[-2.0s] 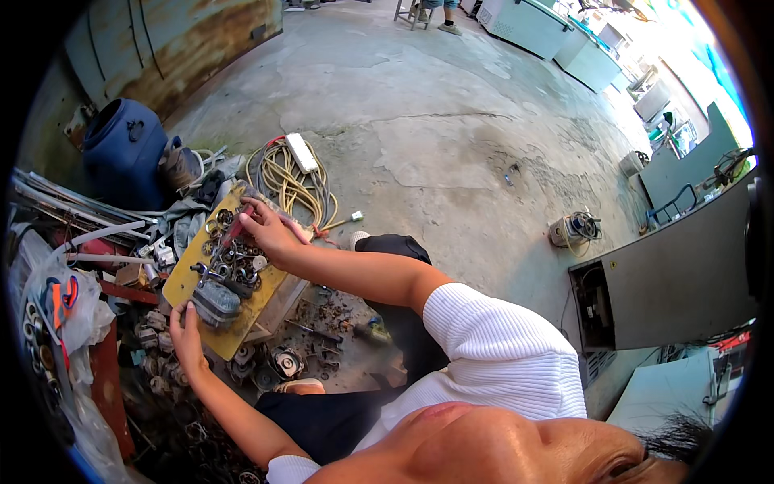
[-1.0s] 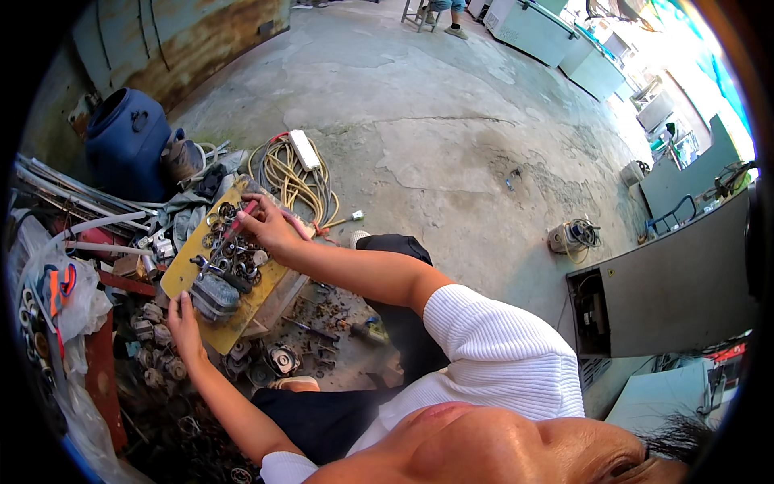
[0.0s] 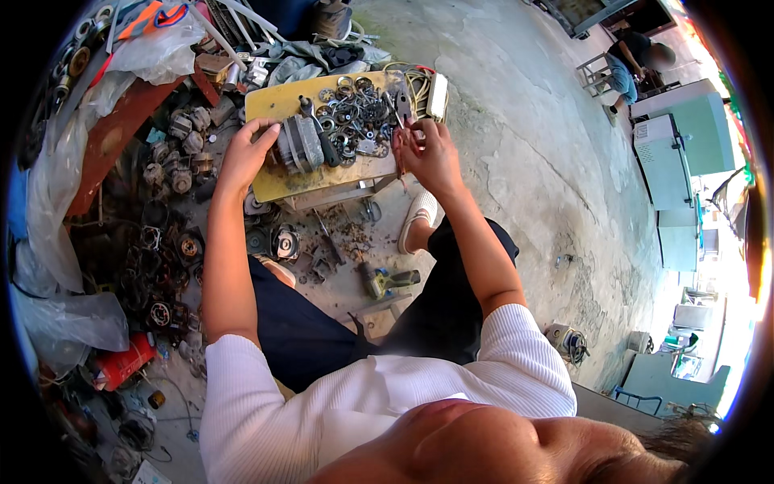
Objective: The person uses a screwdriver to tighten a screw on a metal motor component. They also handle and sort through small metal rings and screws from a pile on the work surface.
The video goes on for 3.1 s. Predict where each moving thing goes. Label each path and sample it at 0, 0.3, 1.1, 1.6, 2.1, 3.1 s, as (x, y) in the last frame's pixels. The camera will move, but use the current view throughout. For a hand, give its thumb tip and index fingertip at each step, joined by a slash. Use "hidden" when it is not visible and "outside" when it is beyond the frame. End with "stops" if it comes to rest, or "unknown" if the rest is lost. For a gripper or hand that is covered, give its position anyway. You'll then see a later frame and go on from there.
red-handled screwdriver: (402, 123) (394, 126) (368, 118) stops
right hand: (404, 139)/(416, 128) (399, 137)/(410, 127) (343, 118)/(341, 114) (306, 116)/(309, 116) stops

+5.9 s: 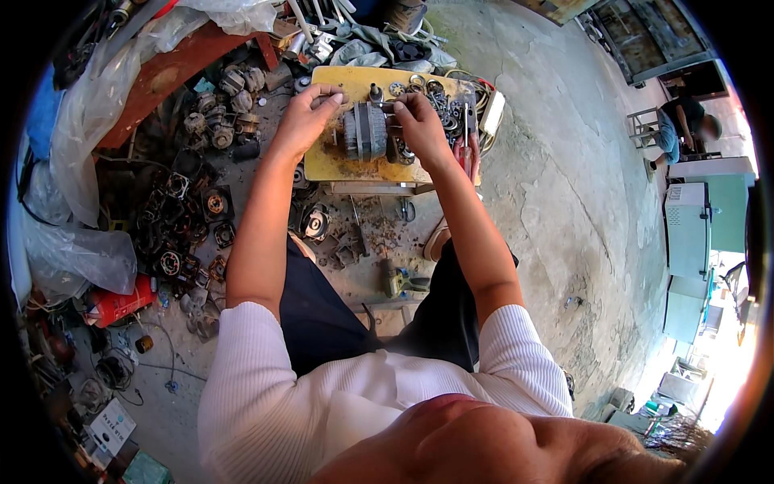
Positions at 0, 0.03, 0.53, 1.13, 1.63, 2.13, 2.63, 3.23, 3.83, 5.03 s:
long thin metal screw: (387, 105) (388, 105) (373, 97) (378, 105) (379, 106) (381, 106) (382, 107) (424, 105) hidden hidden
left hand: (342, 97)/(345, 94) (343, 96)/(346, 92) (356, 99)/(357, 90) (362, 105)/(363, 98) (363, 106)/(363, 100) (365, 107)/(365, 101) (368, 106)/(369, 101) (356, 121)/(344, 93) (360, 158)/(348, 100) (361, 135)/(352, 107)
right hand: (396, 101)/(393, 101) (398, 99)/(395, 98) (386, 104)/(386, 100) (390, 106)/(388, 108) (386, 112)/(387, 103) (385, 111)/(388, 107) (387, 113)/(391, 109) (428, 112)/(434, 103) (422, 132)/(421, 122) (379, 150)/(395, 138)

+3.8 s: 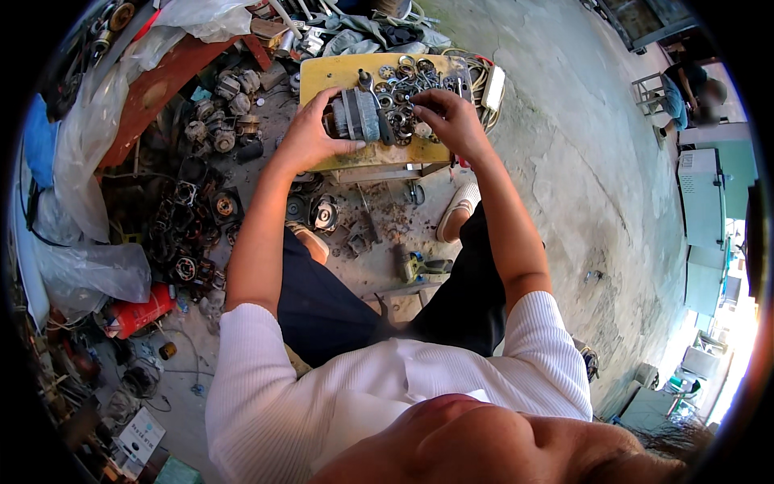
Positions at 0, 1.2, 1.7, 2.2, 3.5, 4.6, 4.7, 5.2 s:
red-handled screwdriver: (461, 90) (461, 90) (461, 90) (459, 115) (417, 100) stops
left hand: (356, 144)/(338, 89) (352, 121)/(340, 95) (353, 140)/(339, 98) (353, 150)/(335, 95) (344, 122)/(328, 103) stops
right hand: (416, 112)/(414, 102) (375, 134)/(390, 121) (411, 127)/(428, 114) (457, 117)/(474, 118) (470, 85)/(451, 96) (467, 96)/(461, 87) stops

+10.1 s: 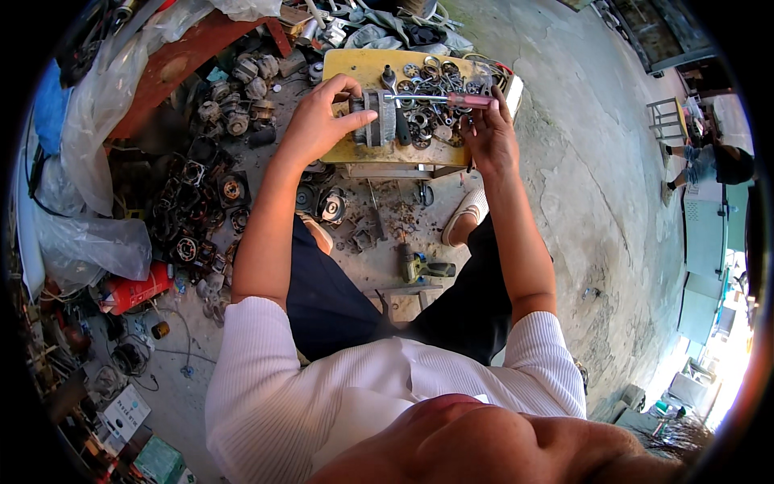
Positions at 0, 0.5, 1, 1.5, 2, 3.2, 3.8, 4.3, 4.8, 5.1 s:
left hand: (372, 115)/(355, 96) (373, 114)/(356, 96) (372, 115)/(354, 96) (372, 115)/(355, 96) (359, 103)/(355, 94) stops

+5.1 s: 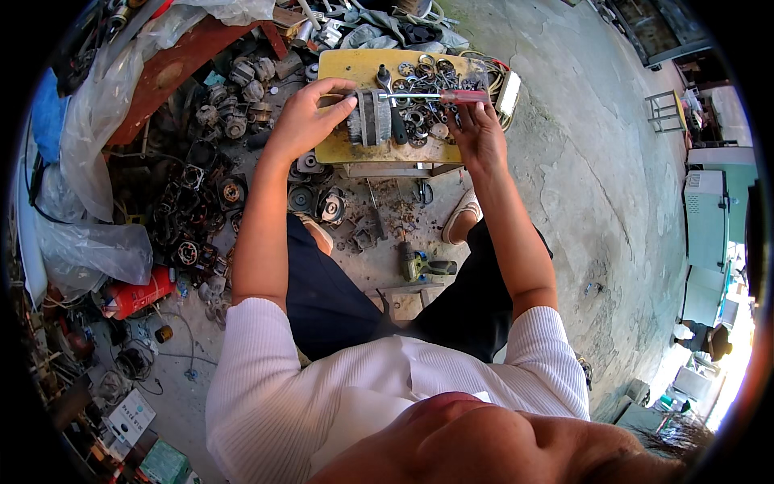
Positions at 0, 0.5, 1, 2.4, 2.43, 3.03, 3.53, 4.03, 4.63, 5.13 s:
red-handled screwdriver: (435, 96) (435, 96) (434, 97) (433, 98) (433, 97) (418, 95) stops
gray metal motor: (369, 117) (368, 117) (368, 117) (366, 118) (365, 118) (359, 116) (353, 114) stops
left hand: (354, 97)/(354, 86) (354, 95)/(353, 85) (353, 95)/(351, 83) (351, 98)/(346, 82) (349, 97)/(344, 82) (335, 93)/(331, 91) (330, 93)/(327, 92) stops
right hand: (484, 99)/(479, 90) (483, 100)/(481, 89) (479, 100)/(479, 89) (481, 99)/(479, 88) (481, 98)/(478, 88) (464, 95)/(463, 86) stops

